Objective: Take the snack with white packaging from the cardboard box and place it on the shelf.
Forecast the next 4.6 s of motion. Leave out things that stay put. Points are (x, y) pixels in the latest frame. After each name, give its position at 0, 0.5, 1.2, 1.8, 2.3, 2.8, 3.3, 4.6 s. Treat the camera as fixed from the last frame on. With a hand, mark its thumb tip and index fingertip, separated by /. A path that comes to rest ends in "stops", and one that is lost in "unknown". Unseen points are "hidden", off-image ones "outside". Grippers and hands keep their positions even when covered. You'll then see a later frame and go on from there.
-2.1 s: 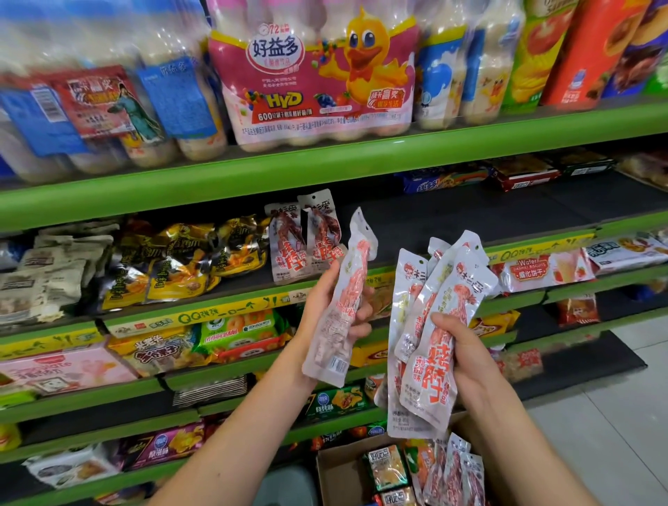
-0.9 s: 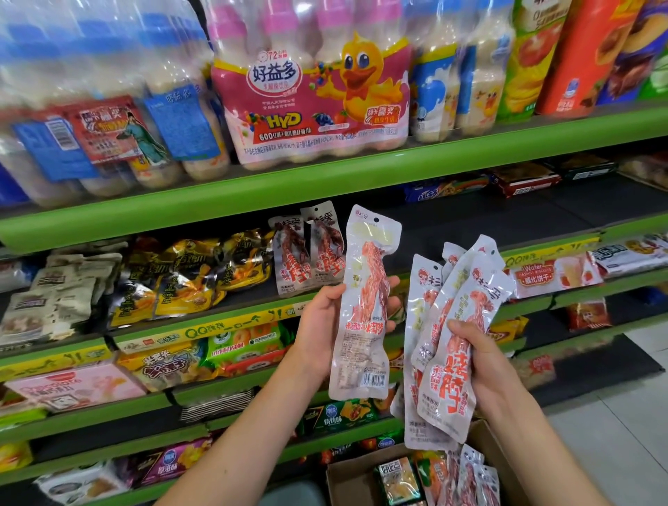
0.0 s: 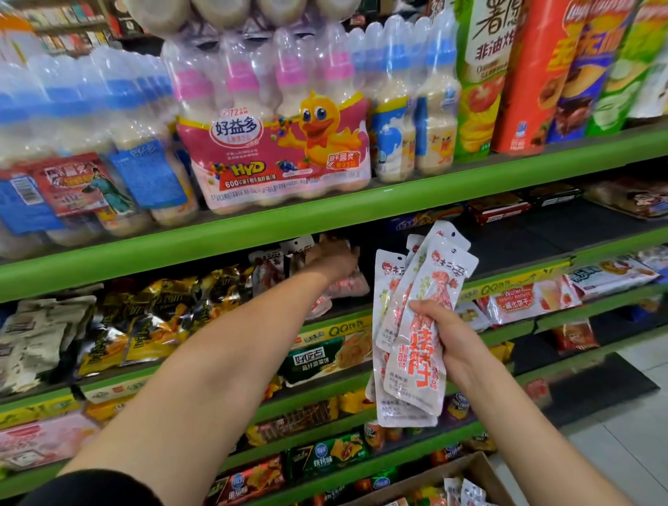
bunch of white snack packets: (415, 329) (417, 335) (348, 363) (281, 365) (225, 344) (239, 367) (253, 366) (267, 354)
white snack packet: hidden hidden (370, 365) (298, 366) (259, 377) (318, 367) (346, 361) (362, 257)
left hand: (358, 247)/(342, 247) (353, 266)/(345, 259) (345, 343)/(354, 332) (285, 343)/(288, 322) (261, 345)/(253, 325) (249, 356)/(239, 335) (263, 354)/(250, 329) (271, 336)/(256, 315)
right hand: (403, 309)/(398, 304) (404, 318)/(396, 310) (336, 345)/(348, 306) (302, 307)/(302, 294) (239, 394)/(273, 316) (332, 373)/(308, 353) (359, 333)/(330, 336) (345, 270)/(354, 260)

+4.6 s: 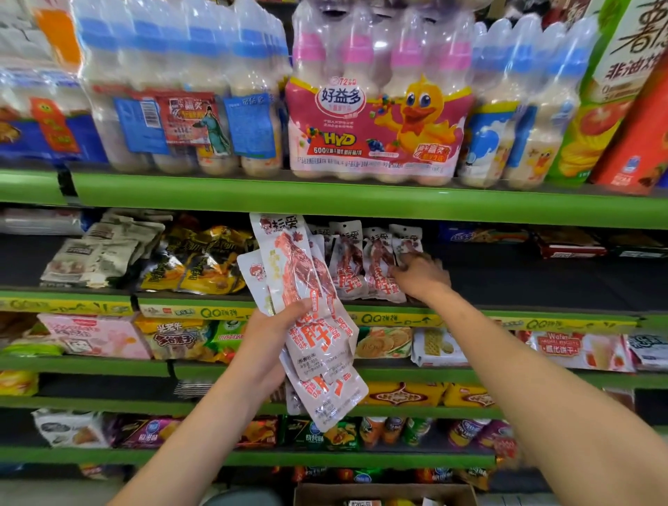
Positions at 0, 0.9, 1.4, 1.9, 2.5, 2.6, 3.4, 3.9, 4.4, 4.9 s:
bunch of white snack packets: (305, 318) (283, 326) (273, 327) (267, 326) (262, 317) (268, 320) (254, 314) (256, 312) (264, 314) (281, 311)
white snack packet: (411, 256) (400, 264) (400, 264) (400, 264) (400, 264) (400, 264) (400, 264) (400, 264) hidden hidden
white snack packet: hidden (284, 320) (275, 323) (278, 310) (276, 291) (290, 302) (327, 322) (355, 298) (406, 257) (407, 260)
white snack packet: hidden hidden hidden hidden hidden hidden (262, 314) (264, 311) (272, 311) (289, 311)
left hand: (314, 303)/(303, 281) (260, 288)/(297, 295) (263, 296)/(289, 295) (256, 288)/(285, 290) (276, 294)/(286, 286) (274, 292)/(285, 286) (251, 281)/(258, 269) (251, 279)/(259, 268) (259, 276)/(264, 265) (278, 279)/(284, 268)
right hand: (390, 264)/(401, 257) (283, 326)/(298, 324) (288, 316)/(286, 322) (299, 313)/(289, 313) (255, 344)/(291, 312) (285, 341)/(295, 310) (334, 344)/(320, 323) (353, 293)/(356, 287) (405, 254)/(423, 251) (332, 274)/(341, 262)

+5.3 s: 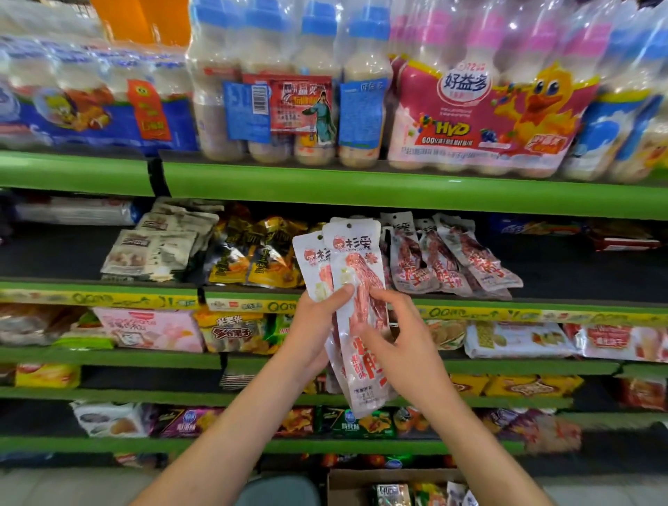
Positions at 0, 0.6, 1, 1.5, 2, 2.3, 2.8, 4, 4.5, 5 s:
bunch of white snack packets: (350, 313) (335, 317) (322, 307) (327, 337) (318, 325) (312, 321) (314, 321) (326, 307) (335, 307) (334, 322)
white snack packet: (361, 311) (348, 315) (348, 298) (371, 310) (370, 313) (368, 313) (370, 313) (367, 243) hidden hidden
white snack packet: hidden hidden hidden hidden hidden hidden hidden hidden (395, 307) (389, 319)
left hand: (354, 287)/(355, 270) (338, 290)/(338, 271) (342, 283)/(341, 267) (307, 284)/(320, 274) (297, 276)/(310, 265) (292, 274)/(305, 262) (294, 274)/(307, 263) (309, 260)/(319, 252) (323, 279)/(331, 267) (318, 291)/(339, 286)
right hand: (357, 321)/(367, 288) (372, 318)/(359, 296) (331, 343)/(353, 288) (380, 348)/(359, 314) (383, 299)/(348, 307) (382, 297)/(344, 313) (385, 303)/(351, 303) (347, 277)/(353, 251) (370, 338)/(384, 305) (366, 351)/(378, 315)

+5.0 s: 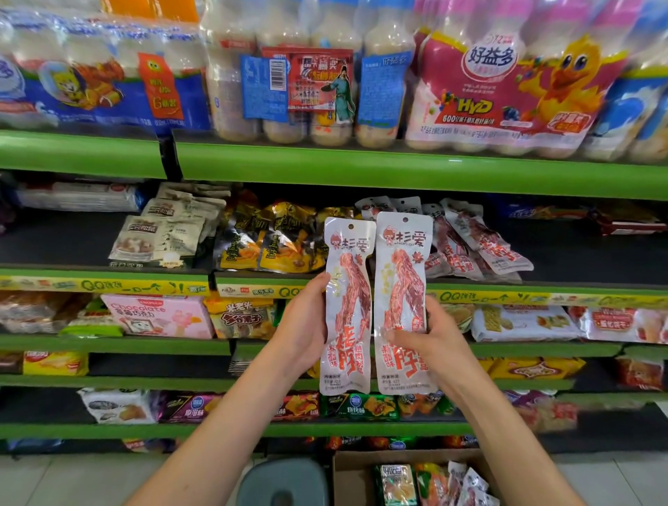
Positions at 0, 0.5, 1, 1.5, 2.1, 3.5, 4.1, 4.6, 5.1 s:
bunch of white snack packets: (348, 306) (346, 306) (342, 308) (357, 311) (363, 301) (367, 267) (387, 254) (388, 231) (384, 228)
white snack packet: (404, 303) (400, 305) (404, 309) (377, 318) (421, 306) (454, 266) (435, 248) (427, 240) (426, 238)
left hand: (331, 276)/(352, 270) (329, 278)/(346, 268) (343, 270)/(353, 263) (370, 279)/(372, 285) (364, 281)/(389, 284) (398, 245)/(389, 231) (433, 217)/(424, 225) (406, 275)/(415, 239) (420, 273)/(419, 250)
right hand: (381, 334)/(392, 299) (401, 296)/(400, 293) (376, 311)/(408, 271) (355, 323)/(372, 283) (422, 304)/(391, 287) (434, 256)/(438, 234) (456, 227)/(446, 217) (426, 278)/(425, 241) (454, 274)/(453, 246)

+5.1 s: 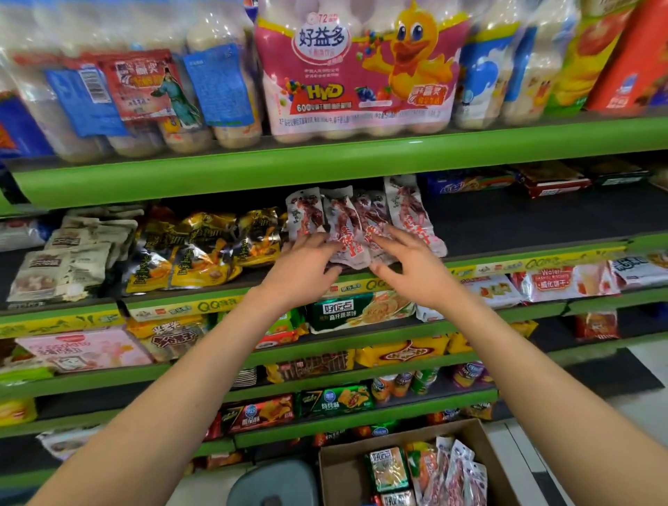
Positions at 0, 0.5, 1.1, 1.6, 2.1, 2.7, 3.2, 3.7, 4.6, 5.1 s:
white snack packet: hidden hidden (488, 486) (472, 498) (465, 494) (467, 489) outside outside (472, 415) (477, 365)
bunch of white snack packets: hidden hidden (453, 475) (453, 475) (445, 476) (455, 479) (485, 486) (462, 503) (400, 393) (405, 367)
left hand: (339, 266)/(340, 242) (427, 393)/(430, 391) outside outside (430, 476)/(432, 477) (452, 505)/(457, 498) (484, 500)/(481, 502) (463, 493)/(455, 486) (407, 367)/(390, 348) (400, 343)/(376, 324)
right hand: (372, 262)/(372, 233) (460, 386)/(451, 379) outside (468, 504)/(473, 505) (454, 483)/(465, 494) (450, 501)/(450, 493) outside/(476, 502) outside (492, 386)/(446, 355) (492, 319)/(473, 302)

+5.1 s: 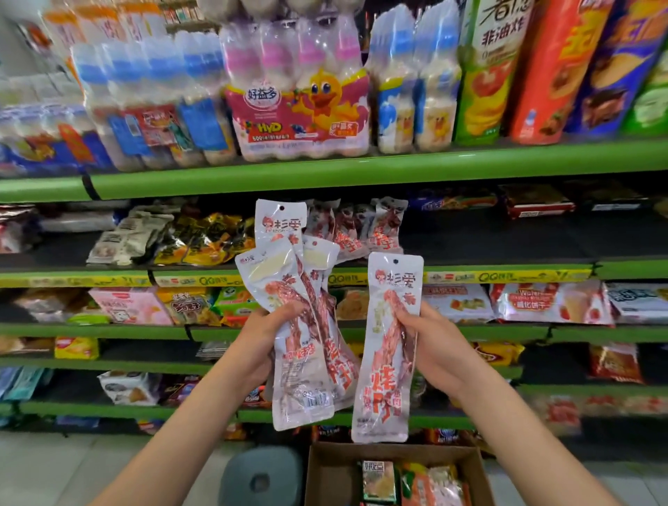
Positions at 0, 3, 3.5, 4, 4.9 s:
white snack packet: (388, 347) hidden hidden (402, 309) (371, 227)
bunch of white snack packets: (297, 323) (274, 301) (273, 301) (265, 297) (234, 302)
left hand: (305, 310)/(304, 300) (281, 287)/(290, 281) (281, 288)/(292, 284) (275, 285)/(285, 282) (243, 289)/(249, 285)

